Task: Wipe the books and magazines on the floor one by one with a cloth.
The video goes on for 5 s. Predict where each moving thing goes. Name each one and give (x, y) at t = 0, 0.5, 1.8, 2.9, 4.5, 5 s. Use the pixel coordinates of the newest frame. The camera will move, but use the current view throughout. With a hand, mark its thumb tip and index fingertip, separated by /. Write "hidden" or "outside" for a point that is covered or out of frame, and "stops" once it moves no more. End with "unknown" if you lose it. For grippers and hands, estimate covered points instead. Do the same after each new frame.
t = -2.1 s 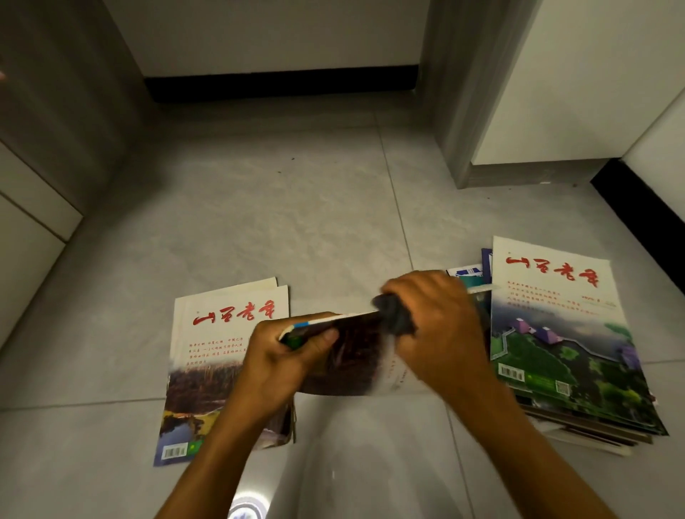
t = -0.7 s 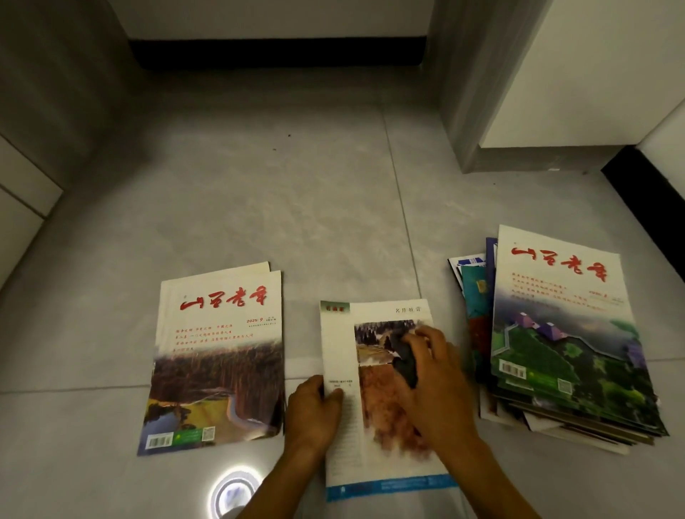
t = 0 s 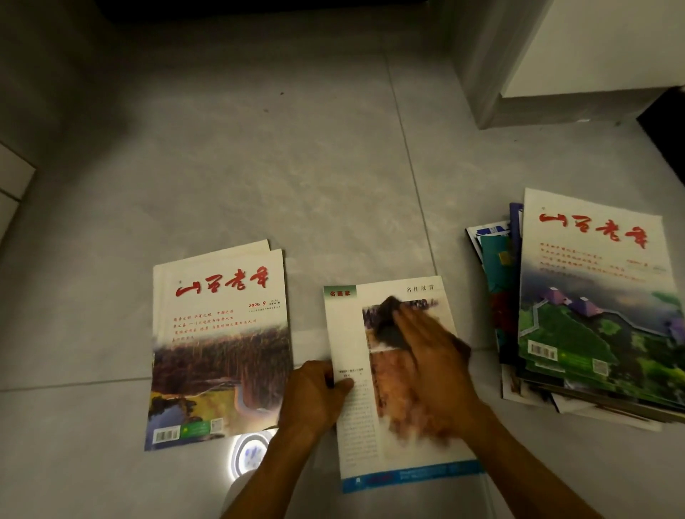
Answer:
dark grey cloth: (401, 326) (419, 298) (369, 423) (457, 371) (550, 379) (391, 430)
magazine with autumn forest cover: (398, 380) (395, 381) (404, 385) (361, 316) (594, 280) (586, 278)
magazine with autumn forest cover: (221, 348) (221, 348) (221, 348) (221, 348) (226, 349) (237, 343)
left hand: (351, 378)/(350, 375) (353, 380)/(353, 375) (338, 370)/(347, 377) (323, 326)/(313, 301) (240, 371)/(186, 368) (189, 384)/(170, 373)
right hand: (396, 360)/(398, 311) (394, 316)/(397, 284) (350, 457)/(346, 410) (438, 359)/(461, 318) (501, 422)/(486, 365) (379, 456)/(384, 419)

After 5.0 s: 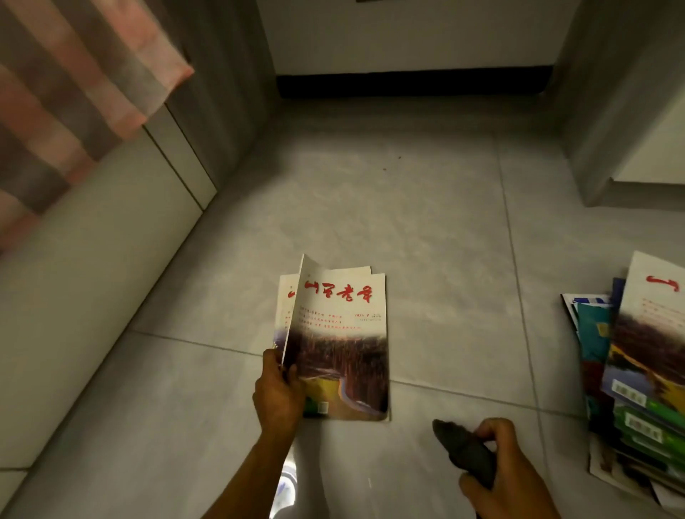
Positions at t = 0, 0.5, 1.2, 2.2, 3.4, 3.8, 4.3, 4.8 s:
dark grey cloth: (469, 452) (495, 374) (459, 354) (432, 359) (447, 388) (509, 371) (481, 376) (522, 355)
magazine with autumn forest cover: (337, 345) (478, 385) (476, 384) (477, 382) (480, 386) (476, 385) (481, 387) (506, 406)
left hand: (299, 365)/(286, 353) (432, 401)/(424, 390) (429, 401)/(419, 386) (431, 405)/(419, 387) (426, 404)/(417, 388) (423, 405)/(417, 384) (429, 414)/(434, 405) (444, 370)/(455, 363)
right hand: (455, 472)/(464, 439) (482, 390)/(498, 380) (457, 382)/(454, 354) (437, 386)/(427, 351) (439, 440)/(441, 385) (500, 395)/(508, 363) (476, 373)/(480, 340) (516, 358)/(520, 344)

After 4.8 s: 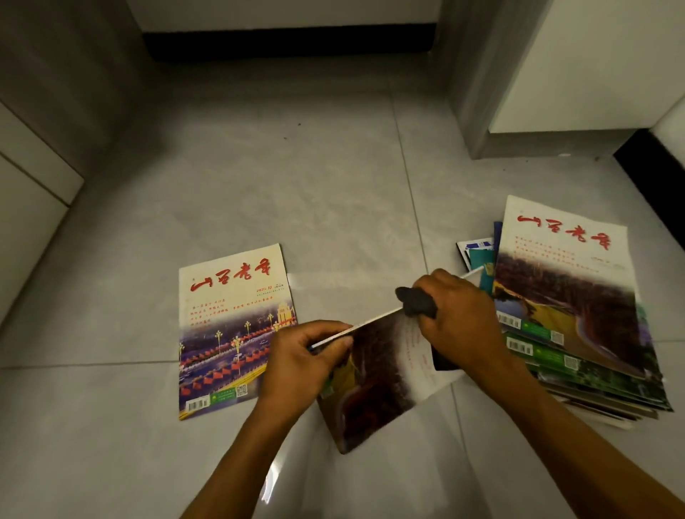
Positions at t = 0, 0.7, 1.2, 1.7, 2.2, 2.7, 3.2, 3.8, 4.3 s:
dark grey cloth: (420, 306) (473, 283) (447, 338) (476, 367) (389, 370) (344, 321) (323, 306) (413, 396) (431, 356)
magazine with autumn forest cover: (391, 362) (372, 339) (388, 305) (395, 343) (387, 357) (385, 357) (380, 356) (383, 355) (384, 352)
left hand: (347, 336)/(355, 328) (322, 309)/(318, 303) (394, 390)/(401, 329) (334, 342)/(341, 335) (339, 351)/(336, 352) (337, 352)/(333, 355) (336, 349)/(331, 349) (337, 350)/(330, 349) (357, 362)/(355, 353)
right hand: (415, 310)/(417, 296) (467, 286)/(468, 274) (404, 307)/(401, 300) (432, 339)/(434, 324) (370, 393)/(381, 361) (349, 339)/(346, 304) (326, 323)/(317, 292) (408, 425)/(403, 387) (423, 368)/(431, 337)

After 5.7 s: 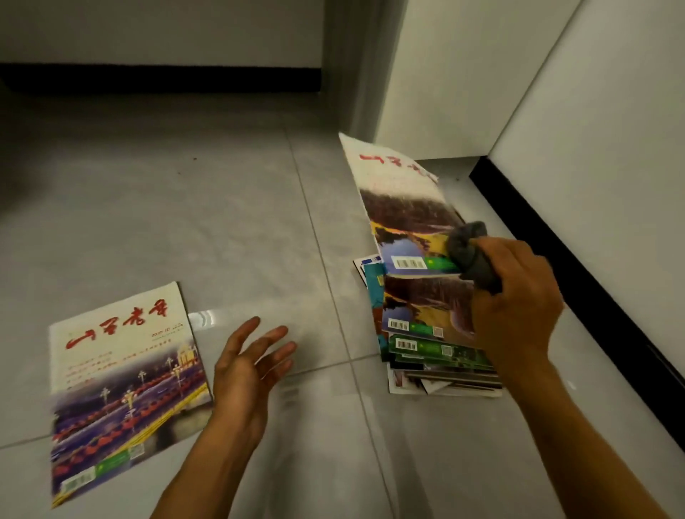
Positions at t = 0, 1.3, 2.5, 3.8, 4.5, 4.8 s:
dark grey cloth: (472, 255) (314, 341) (257, 332) (278, 400) (318, 400) (290, 331)
magazine with autumn forest cover: (412, 212) (438, 277) stops
magazine with purple street-lamp cover: (126, 385) (287, 361) (295, 371) (310, 363) (318, 367) (308, 361)
left hand: (254, 341)/(262, 316) (250, 381)/(260, 376) (249, 402)/(245, 392) (263, 396)/(244, 411) (294, 405)/(281, 387) (268, 383)/(273, 362)
right hand: (465, 268)/(475, 252) (301, 351)/(316, 330) (262, 356)/(250, 326) (288, 412)/(271, 386) (305, 451)/(312, 407) (287, 356)/(273, 328)

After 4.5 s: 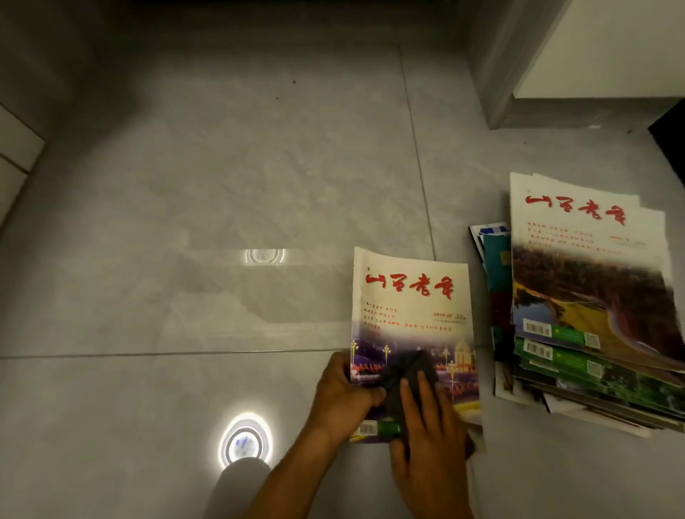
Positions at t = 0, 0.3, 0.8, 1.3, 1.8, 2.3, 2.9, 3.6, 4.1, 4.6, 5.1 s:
dark grey cloth: (409, 383) (403, 312) (385, 356) (389, 317) (514, 321) (416, 246) (493, 262) (457, 355) (457, 371) (414, 320) (488, 333)
magazine with purple street-lamp cover: (414, 348) (410, 345) (406, 412) (417, 387) (384, 367) (393, 321) (352, 322) (388, 284) (435, 262) (474, 260) (357, 242)
left hand: (386, 387)/(372, 362) (365, 361)/(372, 338) (370, 367)/(375, 354) (329, 354)/(341, 354) (274, 361)/(284, 352) (364, 315)/(364, 306) (300, 288)/(301, 283) (345, 319)/(308, 236) (400, 339)/(381, 273) (383, 320)/(392, 304) (321, 268)/(323, 238)
right hand: (390, 435)/(401, 388) (397, 343)/(384, 305) (380, 366)/(376, 351) (405, 326)/(402, 294) (472, 286)/(469, 276) (415, 256)/(403, 198) (492, 283)/(490, 257) (446, 298)/(433, 282) (437, 294)/(429, 281) (424, 311)/(418, 240) (468, 317)/(465, 287)

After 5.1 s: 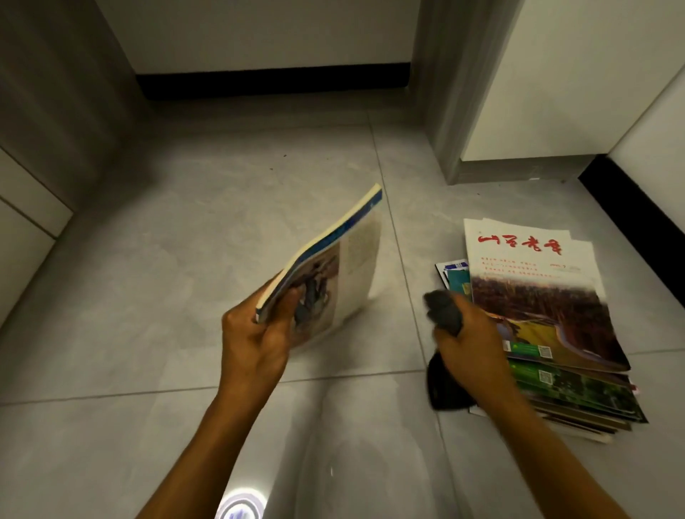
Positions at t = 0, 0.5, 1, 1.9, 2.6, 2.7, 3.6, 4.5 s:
dark grey cloth: (446, 348) (361, 425) stops
magazine with autumn forest cover: hidden hidden hidden (557, 274) (486, 265) (478, 253) hidden hidden
magazine with autumn forest cover: (535, 293) (535, 293) (535, 293) (579, 257) (538, 219) (564, 198) hidden hidden
magazine with purple street-lamp cover: (326, 273) (365, 306) (551, 252) (609, 329) (527, 339) (521, 325) (284, 315) (296, 358)
magazine with green lotus cover: (562, 385) (562, 385) (562, 385) (599, 401) (497, 438) hidden hidden hidden
left hand: (301, 293)/(301, 271) (370, 355)/(373, 312) (445, 323)/(437, 284) (552, 347)/(533, 300) (488, 383)/(479, 336) (459, 386)/(454, 337) (265, 299)/(250, 286) (262, 332)/(259, 327)
right hand: (428, 335)/(424, 310) (479, 302)/(438, 303) (609, 313)/(614, 301) (617, 360)/(621, 365) (553, 366)/(580, 343) (543, 343)/(544, 329) (334, 332)/(361, 298) (338, 381)/(373, 349)

